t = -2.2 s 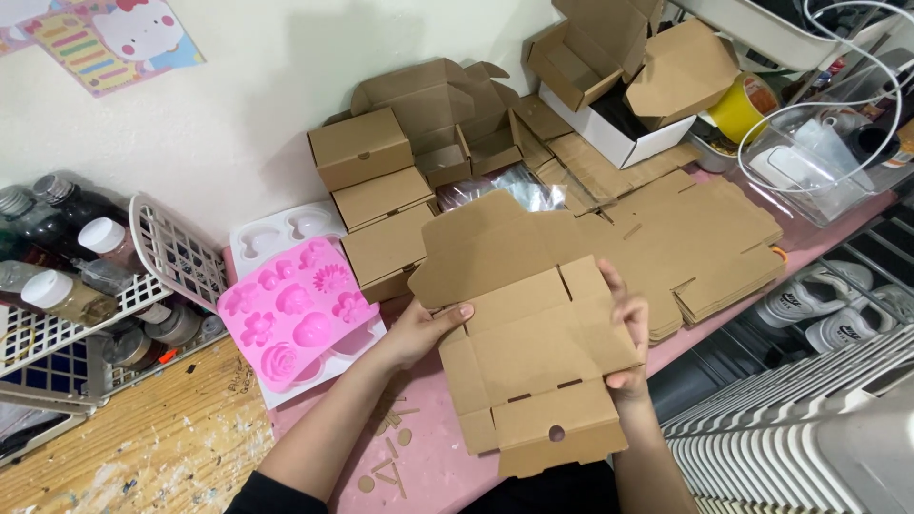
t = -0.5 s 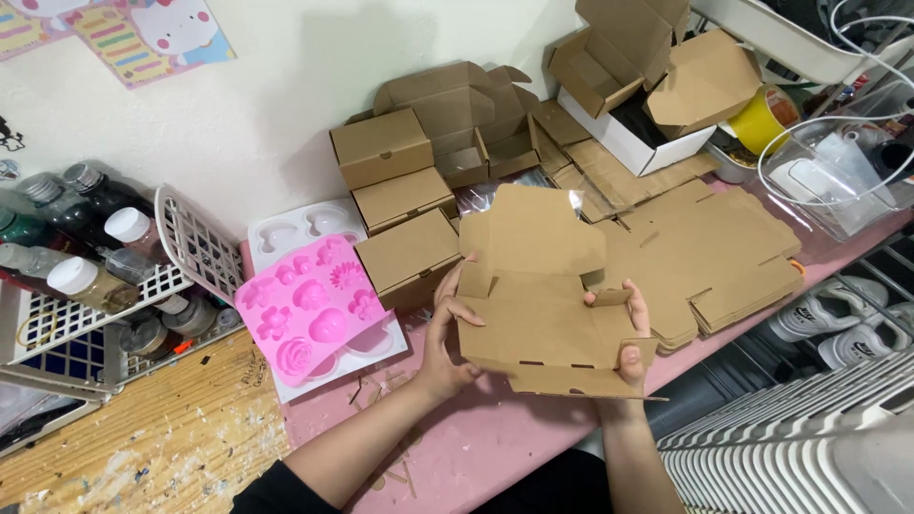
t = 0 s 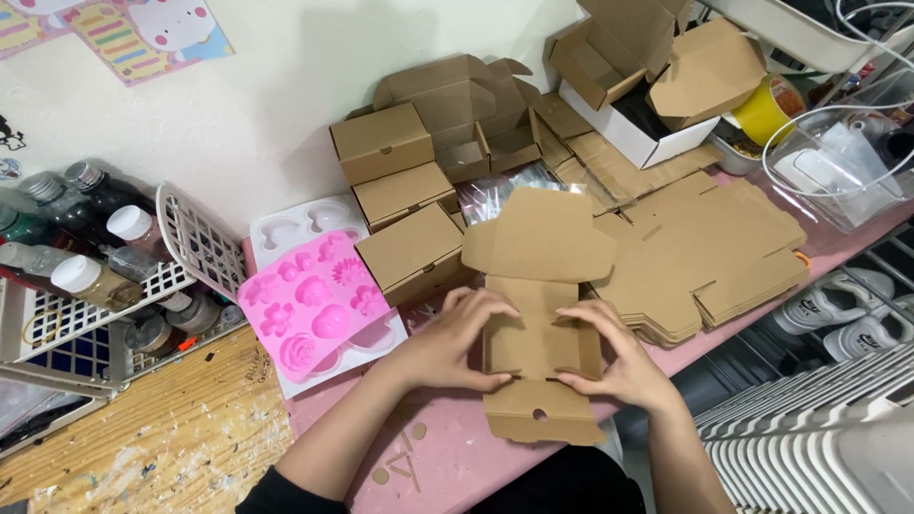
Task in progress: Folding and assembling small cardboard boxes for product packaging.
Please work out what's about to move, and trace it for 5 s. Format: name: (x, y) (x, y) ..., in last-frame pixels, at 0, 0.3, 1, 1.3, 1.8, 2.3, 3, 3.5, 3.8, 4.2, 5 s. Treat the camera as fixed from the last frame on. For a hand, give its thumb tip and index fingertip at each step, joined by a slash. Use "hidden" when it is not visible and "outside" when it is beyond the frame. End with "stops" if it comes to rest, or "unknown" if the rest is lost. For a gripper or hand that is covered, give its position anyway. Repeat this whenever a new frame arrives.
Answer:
small brown cardboard box: (540, 336) (531, 343) (522, 346) (525, 345) (522, 337) (525, 335) (523, 331) (522, 333) (523, 334) (524, 337) (521, 345)
left hand: (506, 383)/(516, 311) (514, 382)/(522, 316) (499, 355)/(480, 337) (505, 409)/(496, 367) (496, 379)/(485, 367) (498, 358)/(482, 343) (504, 391)/(500, 366) (496, 387)/(494, 369) (494, 393)/(495, 377) (501, 399)/(498, 354) (503, 402)/(493, 328)
right hand: (562, 380)/(560, 313) (548, 384)/(545, 322) (548, 375)/(551, 316) (545, 378)/(547, 330) (552, 376)/(547, 335) (583, 343)/(566, 313) (558, 388)/(562, 369) (552, 389)/(558, 372) (550, 393)/(554, 380) (546, 396)/(554, 380) (599, 314)/(601, 285)

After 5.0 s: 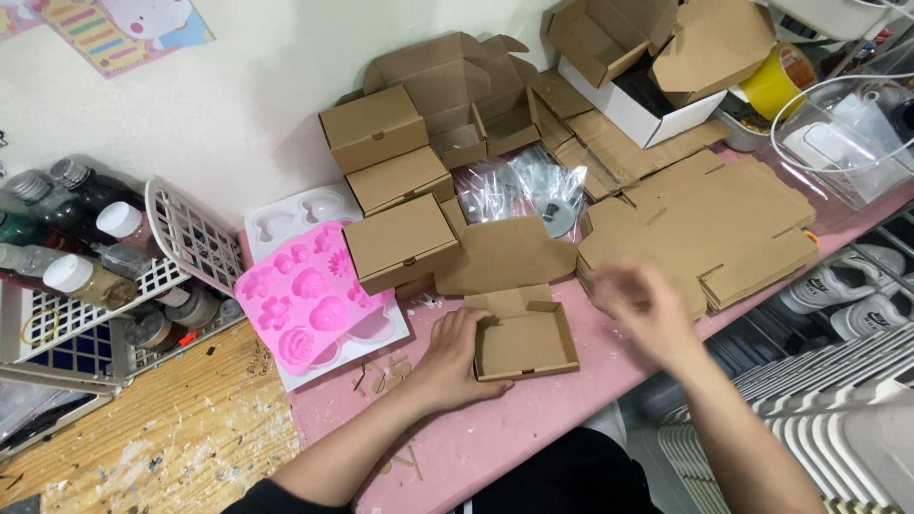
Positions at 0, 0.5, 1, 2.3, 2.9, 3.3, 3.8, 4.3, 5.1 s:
clear plastic bag with gray item: (550, 207) (554, 202) (589, 177) (535, 361) (520, 352) (519, 355) (511, 331) stops
left hand: (504, 388)/(492, 315) (506, 388)/(492, 315) (513, 395)/(490, 299) (524, 417)/(516, 343) (512, 388)/(494, 303) (508, 395)/(518, 330) (512, 392)/(481, 300) (515, 374)/(469, 288) (516, 361)/(462, 280)
right hand: (600, 298)/(602, 269) (566, 194)/(580, 173) (648, 173)/(657, 177) (566, 348)/(574, 341) (563, 323)/(574, 288) (555, 316)/(550, 304) (567, 290)/(579, 274) (562, 330)/(559, 318) (572, 310)/(572, 270)

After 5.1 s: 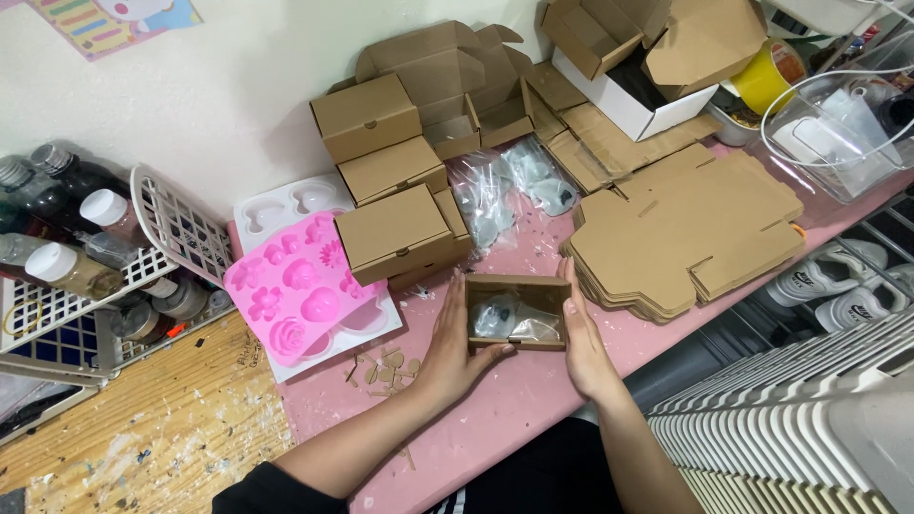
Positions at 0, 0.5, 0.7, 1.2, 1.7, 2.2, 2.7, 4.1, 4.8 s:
small brown cardboard box: (517, 311) (514, 305) (513, 303) (512, 306) (510, 311) (510, 313) (508, 321) (518, 319) (495, 318)
left hand: (512, 354)/(458, 273) (510, 347)/(459, 275) (502, 340)/(456, 281) (495, 353)/(483, 288) (499, 359)/(482, 287) (498, 361)/(485, 290) (485, 338)/(492, 295) (508, 366)/(520, 315) (414, 271)/(403, 233)
right hand: (568, 303)/(568, 263) (563, 281)/(565, 251) (566, 285)/(549, 262) (560, 330)/(544, 298) (542, 342)/(524, 286) (540, 350)/(523, 288) (537, 341)/(503, 329) (539, 345)/(519, 318) (524, 351)/(515, 275)

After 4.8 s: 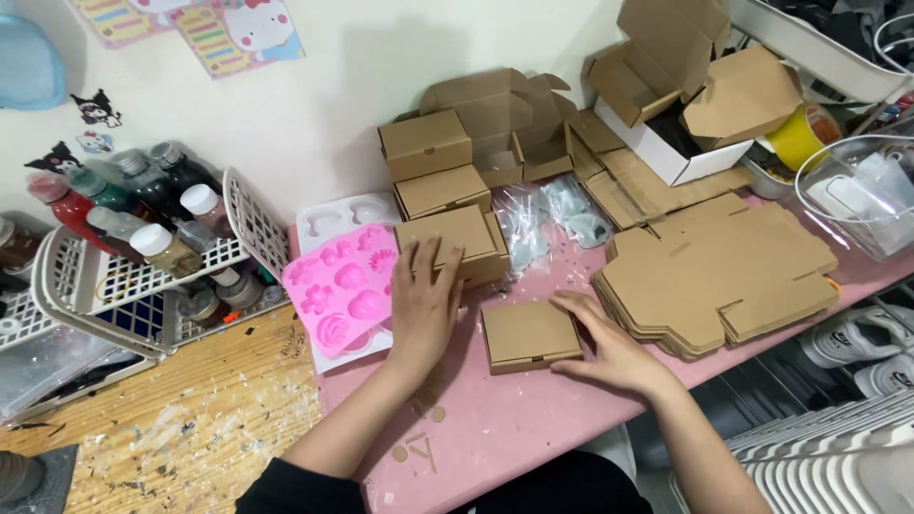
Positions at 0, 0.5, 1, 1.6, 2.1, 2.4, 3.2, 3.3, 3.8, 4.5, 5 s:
small brown cardboard box: (530, 334) (507, 332) (508, 346) (450, 181) (438, 169) stops
flat brown cardboard box blank: (717, 270) (717, 270) (717, 270) (717, 270) (717, 270) (717, 270) (735, 268) (733, 270) (643, 279) (609, 217) (606, 211)
closed brown cardboard box: (446, 243) (457, 232) (465, 227) stops
left hand: (459, 280)/(455, 244) (464, 268)/(399, 218) (457, 265)/(390, 225) (451, 210)/(453, 176) (516, 250)/(521, 224) (562, 334)/(567, 311) (543, 301)/(525, 259) (540, 296)/(518, 255) (552, 304)/(558, 307) (506, 254)/(520, 261) (490, 246)/(497, 245)
right hand: (555, 368)/(554, 295) (501, 301)/(509, 249) (547, 383)/(524, 315) (478, 242)/(502, 174) (530, 252)/(538, 206) (640, 325)/(664, 298) (642, 327)/(659, 302) (647, 328)/(661, 301) (543, 374)/(546, 346) (510, 377)/(512, 335) (611, 344)/(652, 318)

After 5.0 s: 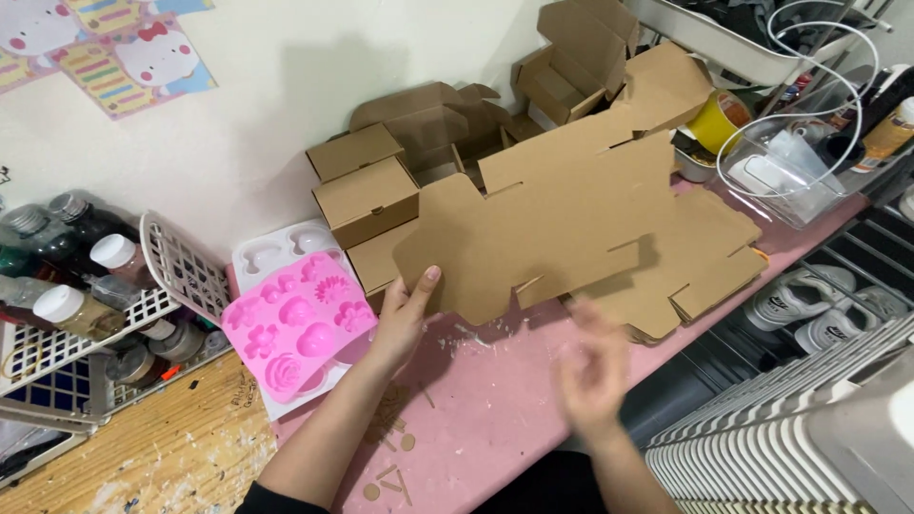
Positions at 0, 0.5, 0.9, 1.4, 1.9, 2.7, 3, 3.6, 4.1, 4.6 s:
flat brown cardboard box blank: (540, 221) (557, 258) (552, 285) (550, 351) (525, 302) (508, 290) (479, 264) (478, 253) (461, 237) (459, 239)
left hand: (431, 271)/(440, 267) (439, 284)/(440, 286) (424, 299)/(416, 280) (473, 334)/(477, 330) (477, 329)/(469, 308) (482, 343)/(478, 308) (443, 328)/(446, 348) (416, 298)/(418, 283) (399, 284)/(404, 271) (402, 288)/(403, 269)
right hand: (562, 354)/(594, 323) (642, 275)/(651, 255) (723, 290)/(690, 260) (684, 307)/(647, 319) (675, 347)/(639, 328) (582, 283)/(599, 265) (590, 290)/(595, 277) (586, 298)/(590, 284) (625, 305)/(568, 292) (514, 365)/(505, 358)

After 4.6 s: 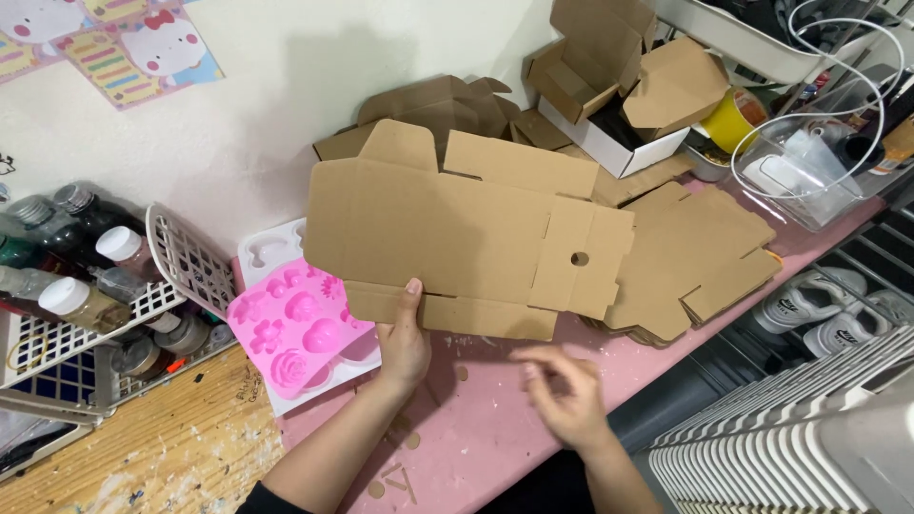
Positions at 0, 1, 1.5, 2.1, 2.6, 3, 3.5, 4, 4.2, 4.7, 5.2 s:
flat brown cardboard box blank: (468, 237) (498, 265) (500, 259) (488, 253) (486, 263) (500, 274) (491, 262) (522, 290) (537, 303) (564, 338) (559, 345)
left hand: (409, 287)/(410, 267) (422, 284)/(421, 269) (427, 288)/(427, 268) (426, 286)/(431, 277) (430, 287)/(427, 267) (424, 284)/(426, 269) (406, 286)/(411, 273) (435, 294)/(438, 281) (467, 310)/(463, 288) (491, 329)/(493, 296) (496, 342)/(509, 303)
right hand: (523, 368)/(513, 360) (626, 306)/(631, 280) (473, 371)/(466, 344) (568, 382)/(561, 360) (580, 307)/(568, 287) (586, 320)/(589, 278) (560, 358)/(564, 339) (475, 380)/(470, 361) (610, 389)/(563, 348) (614, 370)/(590, 349) (594, 374)/(567, 348)

